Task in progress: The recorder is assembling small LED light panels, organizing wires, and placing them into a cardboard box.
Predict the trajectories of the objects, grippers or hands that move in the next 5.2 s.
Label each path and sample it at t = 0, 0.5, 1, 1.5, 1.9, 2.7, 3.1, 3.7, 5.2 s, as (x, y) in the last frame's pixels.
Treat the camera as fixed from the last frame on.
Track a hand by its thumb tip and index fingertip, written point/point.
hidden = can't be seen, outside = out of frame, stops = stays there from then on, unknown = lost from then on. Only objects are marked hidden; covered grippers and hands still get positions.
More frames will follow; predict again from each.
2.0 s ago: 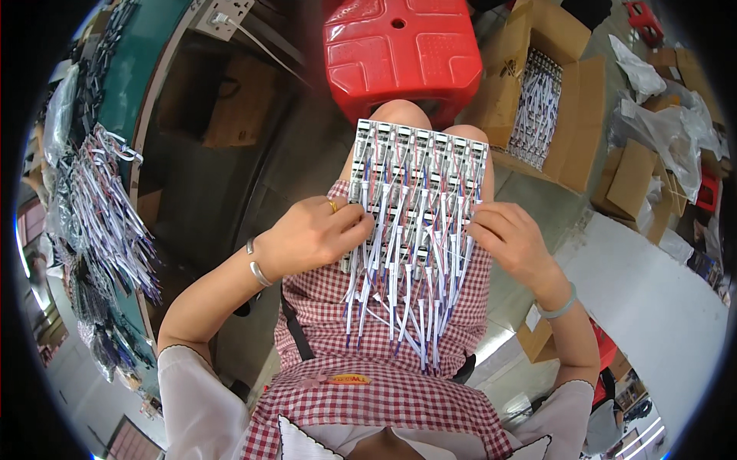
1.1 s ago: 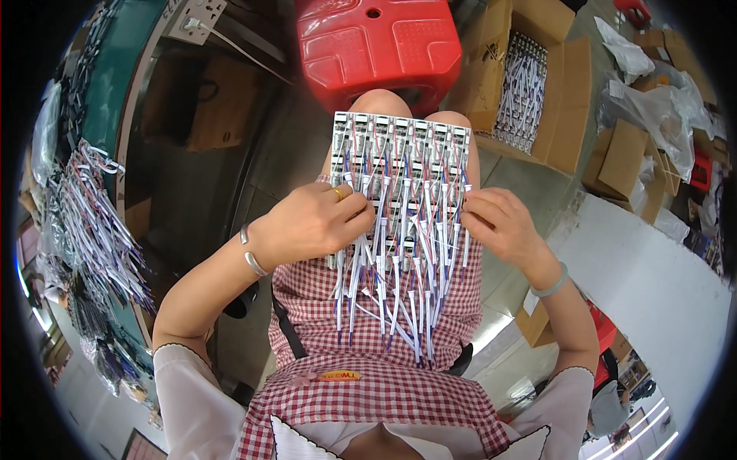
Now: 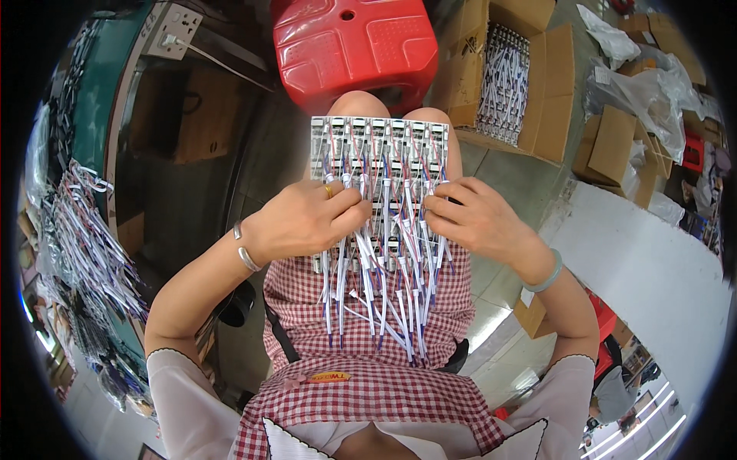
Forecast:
left hand: (344, 226)/(357, 208) (344, 152)/(351, 136) (353, 95)/(343, 92) (355, 90)/(357, 94) (351, 81)/(360, 85) (309, 166)/(309, 163) (371, 228)/(387, 211) (369, 230)/(379, 219) (384, 119)/(376, 112)
right hand: (445, 226)/(437, 217) (443, 159)/(440, 149) (442, 111)/(439, 111) (435, 102)/(432, 108) (433, 100)/(428, 107) (462, 196)/(467, 189) (420, 222)/(413, 211) (412, 187)/(410, 174) (402, 118)/(407, 112)

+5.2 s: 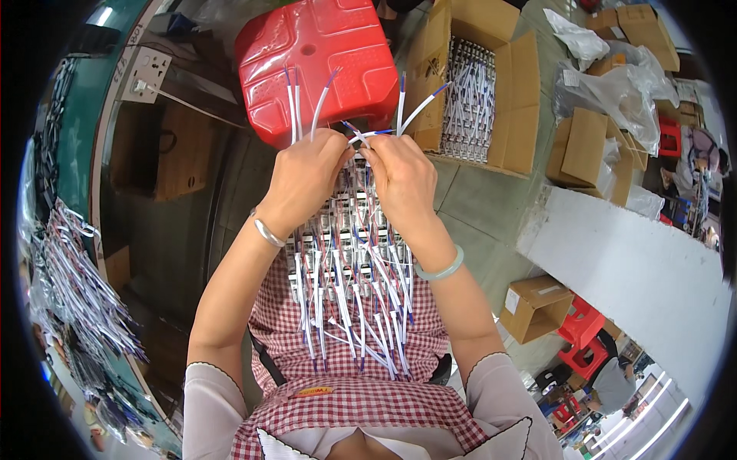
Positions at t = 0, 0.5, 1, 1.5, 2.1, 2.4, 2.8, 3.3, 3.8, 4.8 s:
left hand: (348, 155)/(341, 148) (349, 150)/(343, 142) (301, 177)/(305, 168) (293, 289)/(308, 275) (301, 287)/(321, 274) (306, 280)/(318, 269) (296, 190)/(301, 185) (300, 176)/(304, 174) (299, 184)/(299, 173) (302, 178)/(303, 166)
right hand: (366, 152)/(370, 146) (368, 148)/(374, 142) (450, 220)/(448, 211) (422, 269)/(409, 261) (416, 268)/(401, 264) (409, 264)/(399, 259) (411, 204)/(410, 201) (408, 177)/(402, 175) (400, 197)/(393, 187) (373, 167)/(380, 160)

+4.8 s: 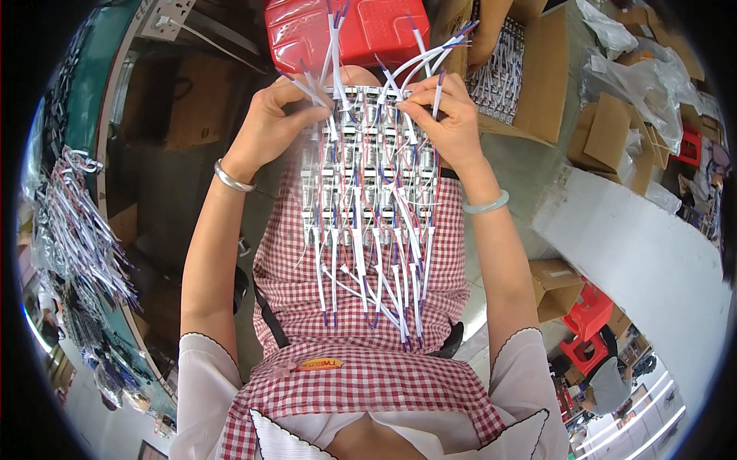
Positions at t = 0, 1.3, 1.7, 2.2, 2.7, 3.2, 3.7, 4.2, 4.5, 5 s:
left hand: (324, 115)/(326, 104) (356, 124)/(355, 114) (355, 111)/(358, 104) (340, 107)/(331, 90) (296, 201)/(304, 189) (306, 218)/(321, 205) (304, 245)/(327, 228) (308, 248)/(325, 231) (319, 260)/(343, 241) (316, 233)/(334, 221)
right hand: (400, 110)/(408, 102) (400, 126)/(399, 121) (392, 106)/(394, 101) (446, 145)/(465, 130) (422, 225)/(415, 220) (421, 148)/(419, 136) (407, 110)/(411, 102) (415, 118)/(420, 103) (413, 231)/(400, 224) (391, 233)/(386, 227)

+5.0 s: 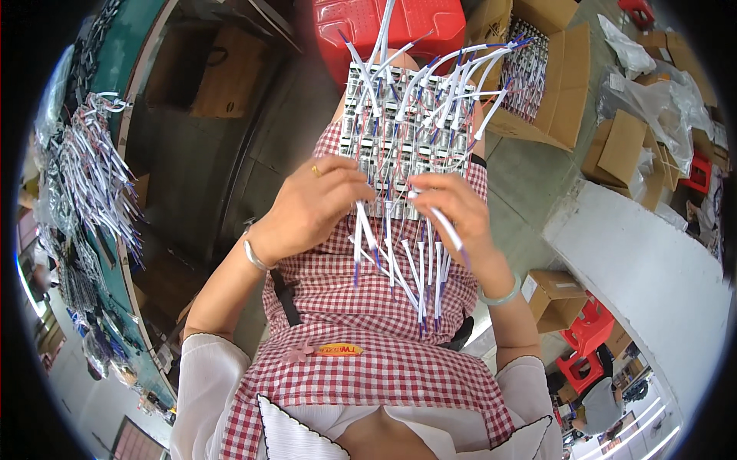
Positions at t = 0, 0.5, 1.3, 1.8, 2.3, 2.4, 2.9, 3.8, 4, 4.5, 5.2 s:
left hand: (345, 203)/(366, 191) (366, 135)/(360, 130) (366, 126)/(367, 122) (366, 126)/(368, 120) (367, 125)/(361, 124) (365, 126)/(360, 122) (354, 125)/(357, 119) stops
right hand: (419, 211)/(416, 204) (418, 141)/(420, 136) (432, 177)/(447, 157) (408, 191)/(407, 182) (399, 132)/(405, 121) (403, 128)/(408, 119) (451, 236)/(432, 229) (434, 132)/(439, 119) (475, 157)/(484, 145) (461, 237)/(450, 226) (474, 205)/(473, 198)

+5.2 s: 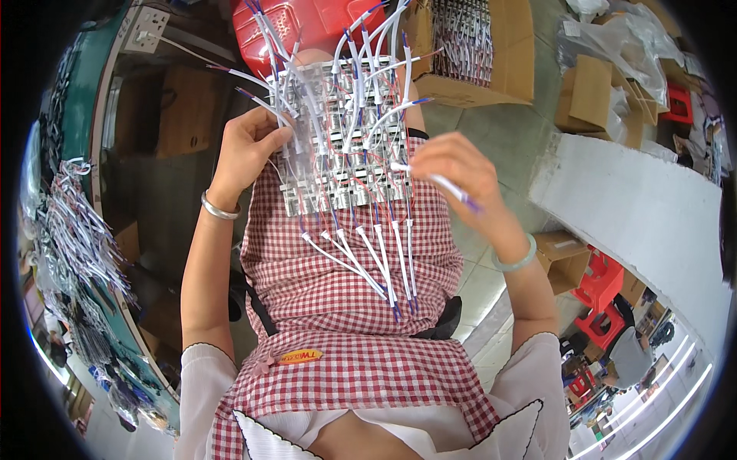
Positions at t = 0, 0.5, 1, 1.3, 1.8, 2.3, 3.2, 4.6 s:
left hand: (288, 131)/(289, 126) (289, 131)/(290, 125) (288, 130)/(289, 125) (251, 137)/(250, 128) (319, 255)/(340, 237) (321, 256)/(331, 239) (301, 213)/(306, 204) (310, 163)/(315, 162)
right hand: (421, 181)/(416, 173) (386, 103)/(383, 100) (385, 104)/(383, 94) (444, 121)/(468, 102) (419, 237)/(397, 229) (415, 230)/(405, 220) (405, 211)/(399, 199) (396, 154)/(394, 142)

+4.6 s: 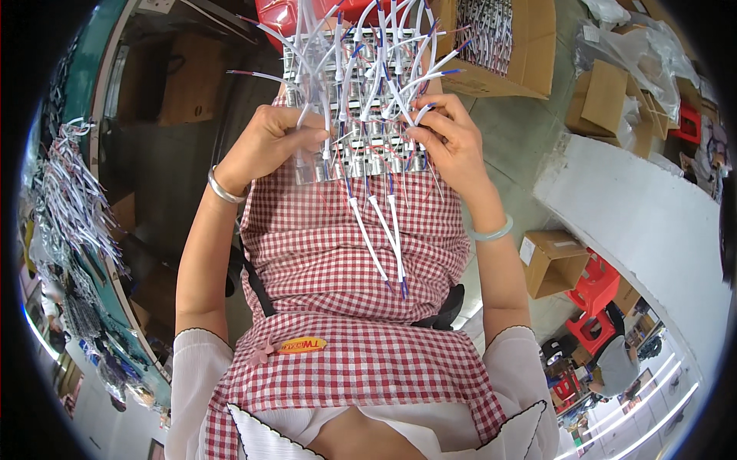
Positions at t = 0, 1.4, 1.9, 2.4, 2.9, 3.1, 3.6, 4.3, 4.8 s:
left hand: (322, 134)/(326, 133) (351, 146)/(342, 149) (322, 148)/(320, 143) (299, 165)/(289, 141) (301, 164)/(294, 137) (296, 162)/(295, 139) (335, 210)/(350, 190) (326, 223)/(347, 203) (295, 177)/(305, 160)
right hand: (412, 133)/(411, 120) (388, 151)/(390, 142) (402, 179)/(409, 164) (380, 179)/(375, 168) (376, 152)/(381, 146) (415, 164)/(426, 146) (416, 196)/(398, 165) (401, 208)/(373, 194) (435, 169)/(430, 145)

